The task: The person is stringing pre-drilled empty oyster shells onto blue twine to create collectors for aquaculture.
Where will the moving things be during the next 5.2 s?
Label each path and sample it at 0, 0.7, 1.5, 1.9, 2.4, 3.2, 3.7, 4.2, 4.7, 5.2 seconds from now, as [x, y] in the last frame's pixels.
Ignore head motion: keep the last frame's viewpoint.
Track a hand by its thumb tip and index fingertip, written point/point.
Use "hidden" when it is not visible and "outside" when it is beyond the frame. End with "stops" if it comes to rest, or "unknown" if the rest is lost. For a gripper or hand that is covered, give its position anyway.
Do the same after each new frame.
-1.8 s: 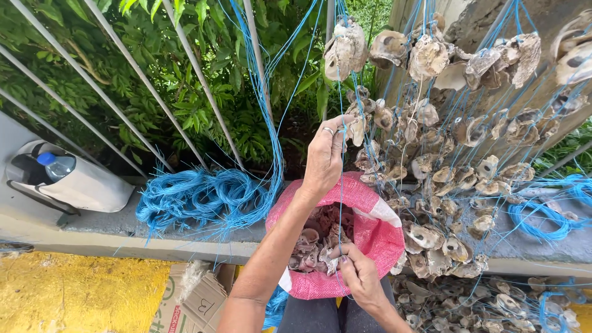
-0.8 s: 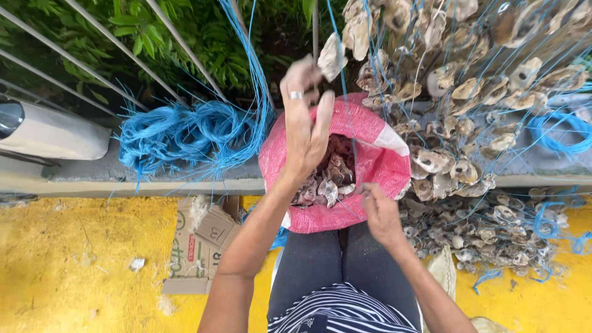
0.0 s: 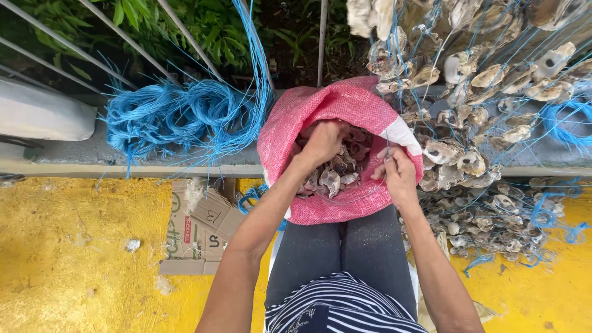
blue twine strand: [393, 106] [383, 105] [390, 105] [413, 99] [408, 93] [414, 97] [395, 105] [370, 118] [397, 123] [450, 125]
white oyster shell: hidden hidden hidden hidden hidden hidden hidden hidden [324, 167] [345, 168]
left hand: [340, 130]/[343, 129] [359, 139]/[366, 121] [329, 153]/[322, 143] [376, 139]/[380, 129] [369, 140]/[375, 127] [335, 137]/[332, 126] [320, 139]/[328, 130] [299, 165]/[303, 165] [321, 172]/[323, 153] [337, 168]/[343, 155]
right hand: [388, 158]/[379, 157] [394, 160]/[385, 156] [395, 157]/[394, 144] [398, 155]/[402, 142] [400, 154]/[405, 133] [386, 153]/[394, 127] [382, 165]/[375, 159] [369, 196]/[363, 194] [399, 203]/[391, 199] [421, 189]/[421, 181]

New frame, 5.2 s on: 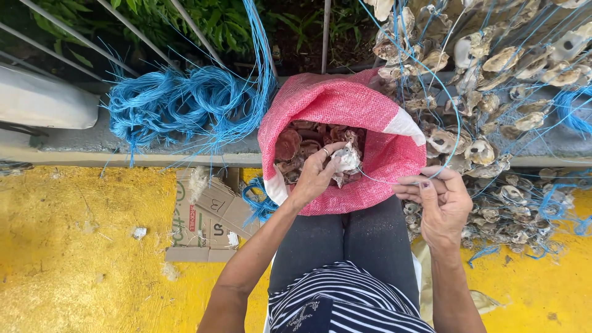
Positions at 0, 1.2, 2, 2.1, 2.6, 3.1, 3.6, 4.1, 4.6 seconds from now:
blue twine strand: [456, 113] [447, 114] [446, 120] [449, 120] [453, 118] [456, 117] [452, 119] [453, 120] [457, 118]
white oyster shell: [347, 159] [351, 171] [354, 172] [351, 170] hidden hidden hidden hidden hidden
left hand: [339, 158]/[345, 145] [349, 170]/[350, 157] [352, 174]/[355, 158] [345, 166]/[353, 154] [348, 141]/[344, 129] [344, 133]/[342, 120] [329, 141]/[334, 132] [346, 130]/[351, 128] [348, 141]/[344, 125]
right hand: [424, 179]/[425, 171] [383, 184]/[387, 176] [362, 180]/[366, 177] [367, 178]/[370, 175] [381, 179]/[383, 177] [381, 182]/[383, 179] [381, 186]/[380, 181] [382, 187]/[380, 181] [383, 185]/[383, 177]

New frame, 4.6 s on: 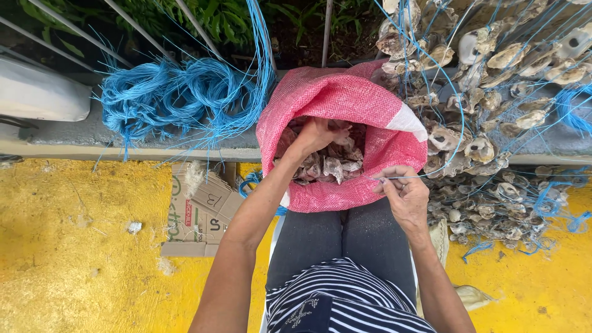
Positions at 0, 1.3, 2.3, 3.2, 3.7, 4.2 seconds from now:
left hand: [349, 134]/[344, 117] [328, 145]/[333, 145] [328, 123]/[331, 116] [337, 130]/[341, 126] [350, 120]/[346, 111] [344, 129]/[344, 122]

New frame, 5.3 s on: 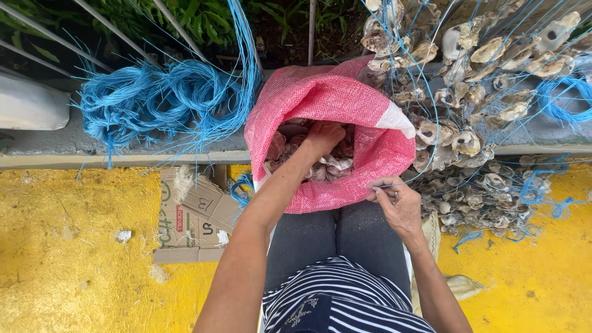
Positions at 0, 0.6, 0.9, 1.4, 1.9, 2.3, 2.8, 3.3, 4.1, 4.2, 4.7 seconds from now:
pink woven sack: [329, 138] [329, 138] [329, 138] [329, 138] [329, 138] [329, 138] [329, 138] [329, 138] [339, 138] [342, 137] [346, 134]
blue twine strand: [435, 111] [443, 109] [454, 110] [455, 109] [458, 110] [451, 110] [446, 111] [421, 110] [477, 103] [478, 102] [474, 97]
cream oyster shell with dark spot: hidden [342, 131] [345, 138] [343, 145] [339, 153] hidden hidden hidden hidden hidden hidden
left hand: [333, 138]/[337, 135] [336, 140]/[339, 136] [339, 150]/[331, 129] [338, 161]/[336, 135] [334, 156]/[337, 139] [338, 126]/[339, 121] [344, 148]/[344, 132] [346, 136]/[346, 125] [379, 106]/[382, 103] [397, 108]/[402, 106] [413, 111]/[417, 101]
right hand: [377, 189]/[374, 183] [382, 185]/[380, 180] [385, 182]/[383, 176] [385, 183]/[383, 177] [379, 184]/[376, 177] [381, 186]/[378, 179] [380, 189]/[376, 183] [372, 197]/[364, 172] [404, 173]/[416, 148] [408, 170]/[417, 150] [396, 136]/[418, 133]

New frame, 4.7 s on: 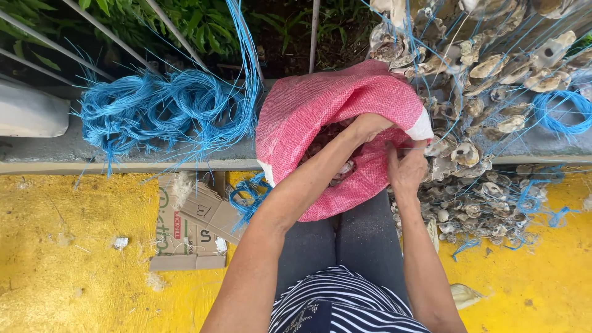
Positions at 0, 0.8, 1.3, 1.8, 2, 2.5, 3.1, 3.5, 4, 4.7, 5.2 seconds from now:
blue twine strand: [462, 106] [485, 100] [478, 94] [479, 92] [479, 88] [479, 93] [474, 93] [469, 97] [468, 95] [457, 98] [459, 103]
left hand: [405, 119]/[408, 109] [365, 159]/[369, 138] [354, 151]/[358, 140] [357, 137]/[360, 124] [361, 124]/[367, 113] [334, 95]/[351, 91] [341, 132]/[351, 121] [343, 132]/[345, 125] [346, 131]/[354, 146] [340, 135]/[348, 142] [335, 147]/[342, 135]
right hand: [389, 144]/[409, 141] [408, 160]/[410, 157] [404, 158]/[406, 154] [401, 155]/[403, 151] [402, 151]/[404, 148] [403, 151]/[404, 147] [399, 151]/[400, 145] [399, 155]/[401, 150] [400, 153]/[402, 148] [391, 163]/[395, 163] [389, 163]/[394, 163]

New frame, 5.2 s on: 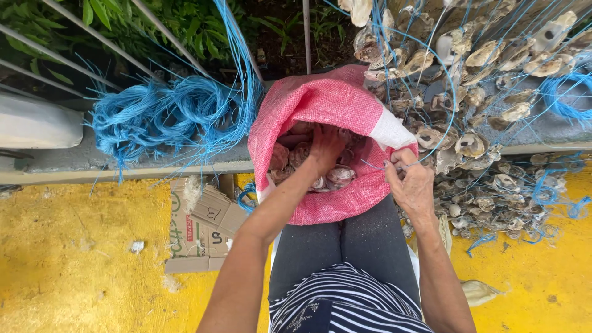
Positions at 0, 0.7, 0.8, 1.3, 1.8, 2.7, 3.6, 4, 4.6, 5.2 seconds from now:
blue twine strand: [454, 97] [451, 96] [449, 97] [448, 98] [449, 99] [444, 102] [456, 103] [452, 103] [443, 103] [454, 90]
small pale oyster shell: hidden hidden hidden hidden hidden [338, 141] [334, 146] [339, 153] [346, 168] [349, 171]
left hand: [335, 148]/[342, 135] [353, 135]/[351, 133] [352, 133]/[347, 131] [351, 134]/[347, 138] [342, 144]/[341, 141] [338, 134]/[338, 137] [332, 138]/[336, 133] [338, 151]/[338, 138] [346, 164]/[346, 154] [351, 162]/[352, 155]
right hand: [387, 161]/[392, 162] [388, 164]/[392, 164] [387, 164]/[391, 165] [387, 164]/[391, 165] [390, 166]/[394, 166] [391, 172]/[393, 168] [387, 169]/[378, 165] [383, 168]/[373, 163] [368, 166]/[362, 158] [357, 164]/[349, 142]

